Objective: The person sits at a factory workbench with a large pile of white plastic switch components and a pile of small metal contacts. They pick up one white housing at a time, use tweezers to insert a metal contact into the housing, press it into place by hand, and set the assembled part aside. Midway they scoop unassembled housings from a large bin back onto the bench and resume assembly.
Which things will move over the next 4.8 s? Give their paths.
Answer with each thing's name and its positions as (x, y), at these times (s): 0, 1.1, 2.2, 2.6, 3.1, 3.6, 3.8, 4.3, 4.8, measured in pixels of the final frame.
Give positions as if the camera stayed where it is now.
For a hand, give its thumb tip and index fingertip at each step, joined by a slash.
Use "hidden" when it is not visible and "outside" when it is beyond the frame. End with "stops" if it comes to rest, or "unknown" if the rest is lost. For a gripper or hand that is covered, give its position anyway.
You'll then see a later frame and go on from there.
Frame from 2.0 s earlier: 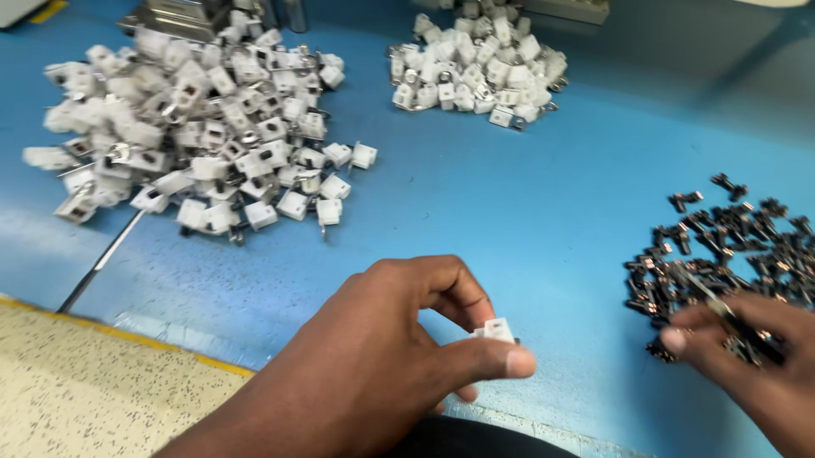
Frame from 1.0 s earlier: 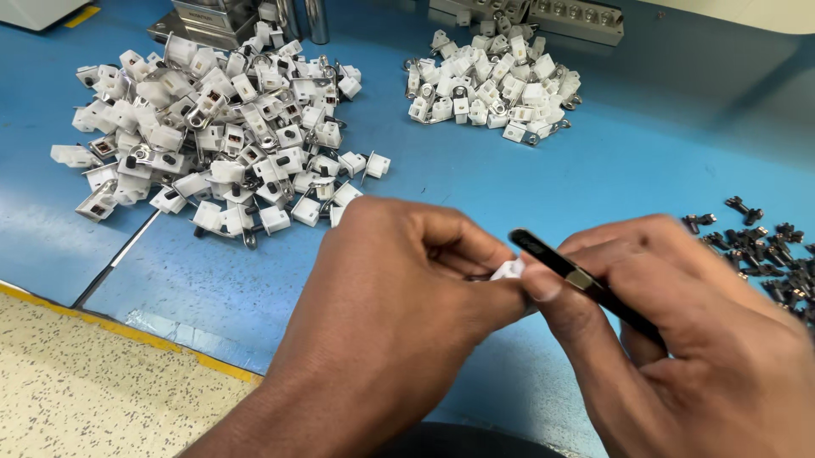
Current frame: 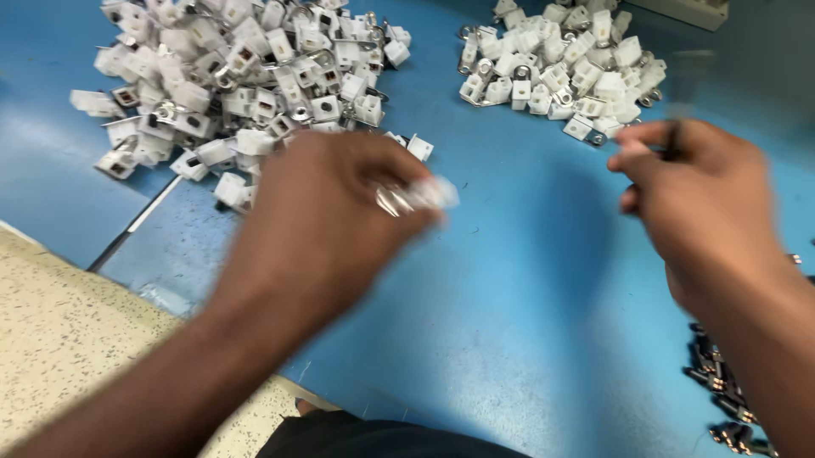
black tweezers: (678, 121) (762, 344) (694, 331) (780, 243) (702, 249) (664, 144) (628, 221) (718, 370) (748, 286)
white switch housing: hidden (513, 359) (574, 346) (558, 327) (537, 318) (385, 171) hidden hidden hidden
white switch housing: (578, 127) (578, 127) (578, 127) (578, 127) (578, 127) (621, 152) (553, 241) (578, 364) (572, 372)
black contact insert: hidden hidden (580, 316) (559, 318) hidden hidden hidden hidden hidden
black contact insert: hidden hidden hidden hidden hidden hidden hidden (684, 373) (597, 341)
left hand: (429, 217)/(425, 199) (559, 399)/(515, 385) (631, 403)/(588, 373) (611, 391)/(575, 357) (582, 363)/(560, 340) (383, 200)/(377, 159) (555, 292)/(546, 219) (606, 417)/(565, 394) (604, 424)/(558, 404)
right hand: (639, 151)/(630, 145) (704, 367)/(719, 339) (615, 329)/(604, 302) (757, 228)/(678, 216) (595, 271)/(569, 265) (612, 170)/(636, 181) (599, 273)/(599, 289) (698, 397)/(712, 371) (656, 322)/(645, 328)

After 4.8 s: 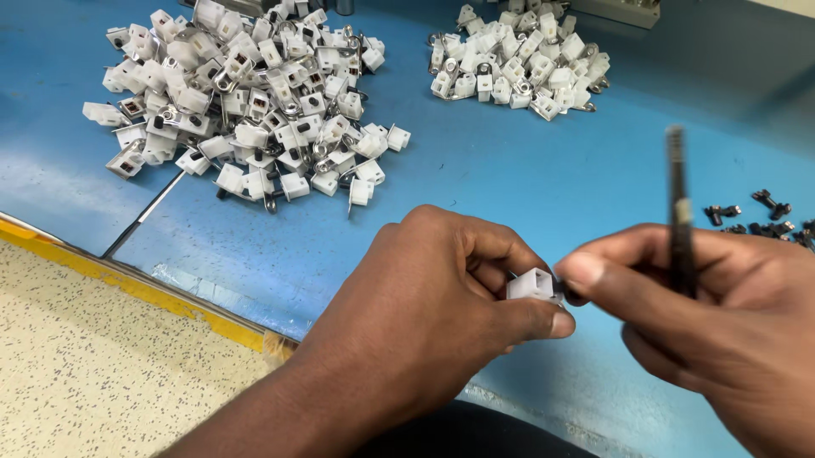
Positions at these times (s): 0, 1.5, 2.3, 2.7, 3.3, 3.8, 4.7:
black tweezers: (681, 223) (624, 138) (588, 275) (688, 279) (659, 259) (590, 252) (637, 109)
white switch housing: (531, 286) (519, 257) hidden hidden hidden hidden hidden
white switch housing: hidden hidden (523, 287) (530, 294) (525, 275) (513, 224) (514, 213)
black contact insert: hidden hidden hidden (641, 288) (618, 273) hidden hidden
left hand: (562, 329)/(527, 326) (560, 275)/(543, 294) (532, 281)/(521, 290) (540, 308)/(518, 312) (536, 303)/(515, 285) (536, 243)/(517, 249) (521, 238)/(500, 231)
right hand: (611, 264)/(606, 275) (588, 156)/(566, 149) (568, 315)/(557, 287) (659, 306)/(676, 295) (615, 283)/(637, 275) (552, 246)/(561, 241) (591, 108)/(581, 104)

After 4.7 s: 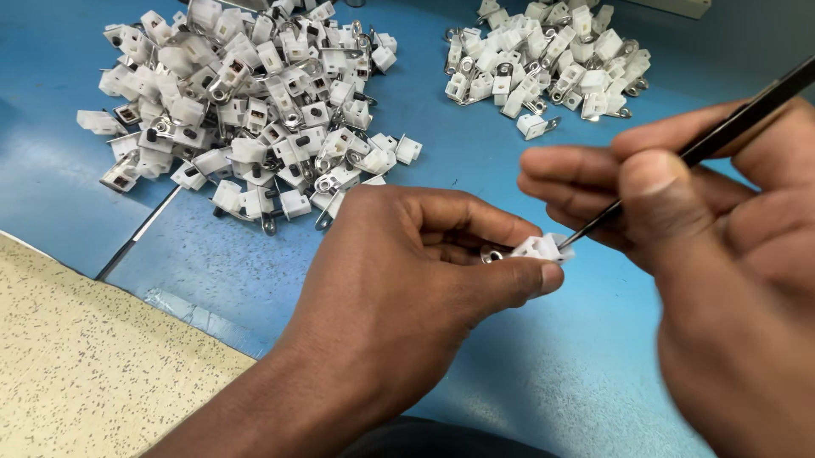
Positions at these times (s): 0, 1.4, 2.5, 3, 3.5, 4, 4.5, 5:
black tweezers: (700, 149) (721, 320) (679, 217) (732, 205) (554, 91) (558, 114) (727, 296) (690, 279)
white switch housing: (532, 126) (546, 304) (531, 294) (557, 296) (332, 190) hidden hidden hidden
white switch housing: hidden hidden hidden hidden hidden (505, 154) (522, 324) (518, 313)
black contact insert: hidden (698, 331) (532, 290) hidden hidden hidden hidden hidden
black contact insert: hidden hidden hidden hidden hidden hidden (696, 304) (628, 286)
left hand: (544, 281)/(520, 264) (562, 342)/(545, 323) (531, 319)/(538, 315) (561, 331)/(560, 338) (353, 205)/(338, 187) (493, 235)/(470, 168) (535, 370)/(509, 335) (547, 356)/(525, 324)
right hand: (642, 147)/(627, 134) (701, 349)/(726, 337) (608, 268)/(586, 236) (646, 229)/(636, 209) (523, 121)/(536, 105) (513, 164)/(526, 177) (702, 315)/(708, 295) (637, 308)/(644, 295)

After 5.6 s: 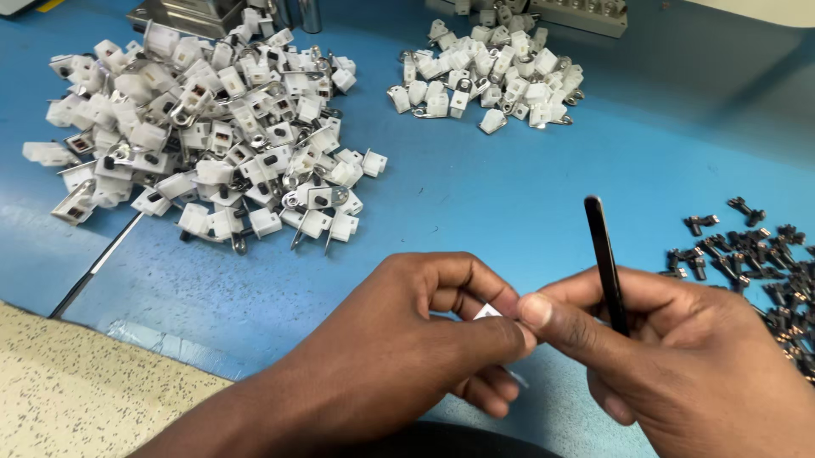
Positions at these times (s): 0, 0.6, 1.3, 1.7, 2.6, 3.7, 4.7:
black tweezers: (606, 270) (658, 259) (642, 220) (594, 283) (674, 184) (557, 195) (720, 100)
white switch housing: (488, 314) (524, 348) (541, 310) (496, 325) (500, 272) (478, 305) (499, 249)
black contact insert: (577, 281) (566, 296) (573, 254) (516, 261) (554, 231) (482, 298) (501, 245)
left hand: (531, 329)/(524, 336) (553, 302)/(553, 330) (557, 275)/(572, 277) (521, 273)/(529, 294) (514, 309)/(496, 305) (528, 345)/(495, 326) (533, 281)/(523, 247)
right hand: (553, 311)/(568, 320) (639, 286)/(641, 275) (622, 233)/(615, 280) (547, 273)/(548, 246) (576, 223)/(573, 215) (605, 157)/(568, 144) (658, 144)/(633, 136)

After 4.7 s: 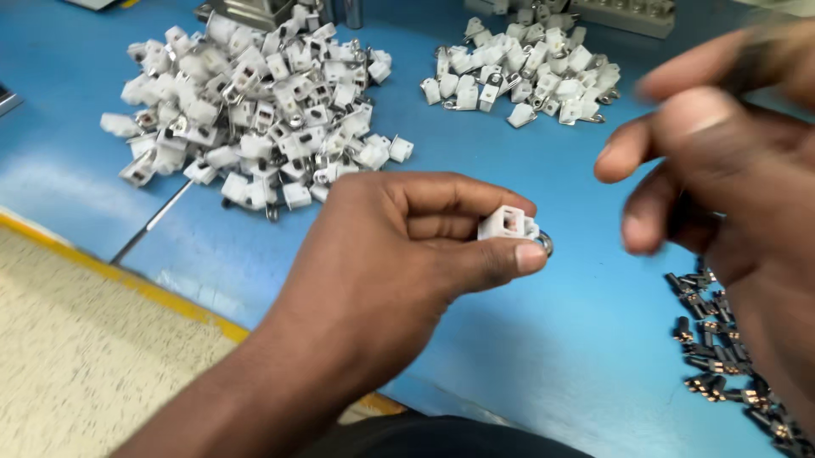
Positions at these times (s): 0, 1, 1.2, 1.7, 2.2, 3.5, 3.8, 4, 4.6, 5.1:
black tweezers: (739, 83) (636, 140) (632, 147) (632, 178) (655, 134) (537, 112) (532, 191) (710, 326) (691, 272) (625, 229)
white switch housing: (508, 225) (473, 215) (486, 218) (516, 262) (494, 254) (349, 169) (393, 188) (441, 207) stops
white switch housing: (521, 114) (521, 114) (521, 114) (521, 114) (521, 114) (519, 123) (480, 211) (476, 315) (500, 309) (506, 279)
black contact insert: (511, 221) (488, 213) (499, 217) (496, 231) (492, 247) hidden hidden hidden hidden hidden
left hand: (538, 255)/(534, 227) (471, 236)/(489, 216) (494, 241)/(507, 221) (543, 293)/(534, 262) (509, 277)/(511, 265) (360, 177)/(323, 167) (474, 233)/(454, 219) (511, 345)/(493, 362) (545, 348)/(528, 339) (542, 326)/(537, 305)
right hand: (672, 126)/(651, 121) (519, 189)/(530, 189) (539, 210)/(542, 208) (554, 248)/(553, 231) (657, 77)/(639, 68) (523, 131)/(546, 118) (527, 256)/(532, 242) (655, 351)/(663, 323) (623, 275)/(636, 271) (591, 276)/(590, 275)

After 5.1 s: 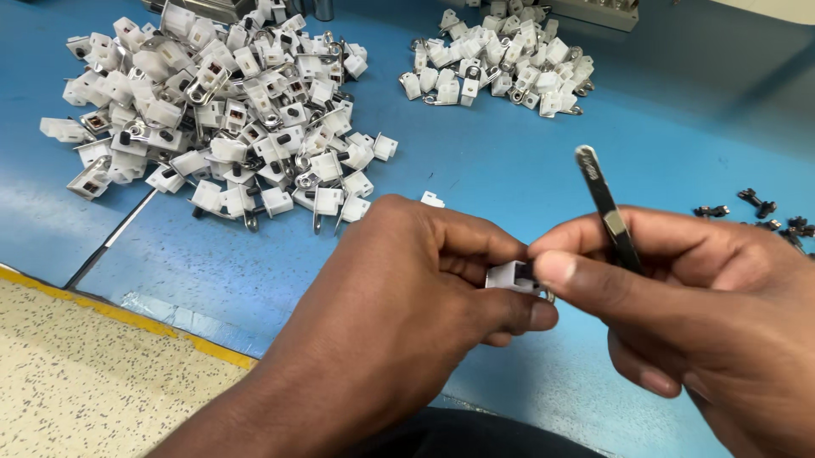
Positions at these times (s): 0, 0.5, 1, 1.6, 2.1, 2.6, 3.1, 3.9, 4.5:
black tweezers: (611, 219) (687, 172) (646, 149) (496, 88) (509, 233) (711, 308) (683, 311) (658, 217) (640, 250)
white switch housing: (511, 276) (516, 271) (517, 254) (354, 218) (357, 228) (361, 241) (366, 256) stops
white switch housing: hidden hidden hidden hidden (452, 247) (491, 298) (507, 365) (531, 312) (514, 294)
black contact insert: hidden hidden hidden hidden hidden (667, 317) (562, 337) (583, 254) (563, 236)
left hand: (546, 320)/(537, 299) (548, 305)/(531, 297) (552, 289)/(527, 299) (375, 240)/(331, 232) (470, 194)/(474, 252) (525, 324)/(504, 318) (560, 316)/(541, 349) (552, 238)/(581, 268) (529, 214)/(556, 245)
right hand: (582, 266)/(579, 265) (677, 129)/(646, 121) (619, 150)/(595, 145) (478, 111)/(508, 98) (505, 268)/(501, 228) (681, 329)/(691, 320) (632, 347)/(637, 327) (640, 238)/(589, 248) (610, 219)/(567, 234)

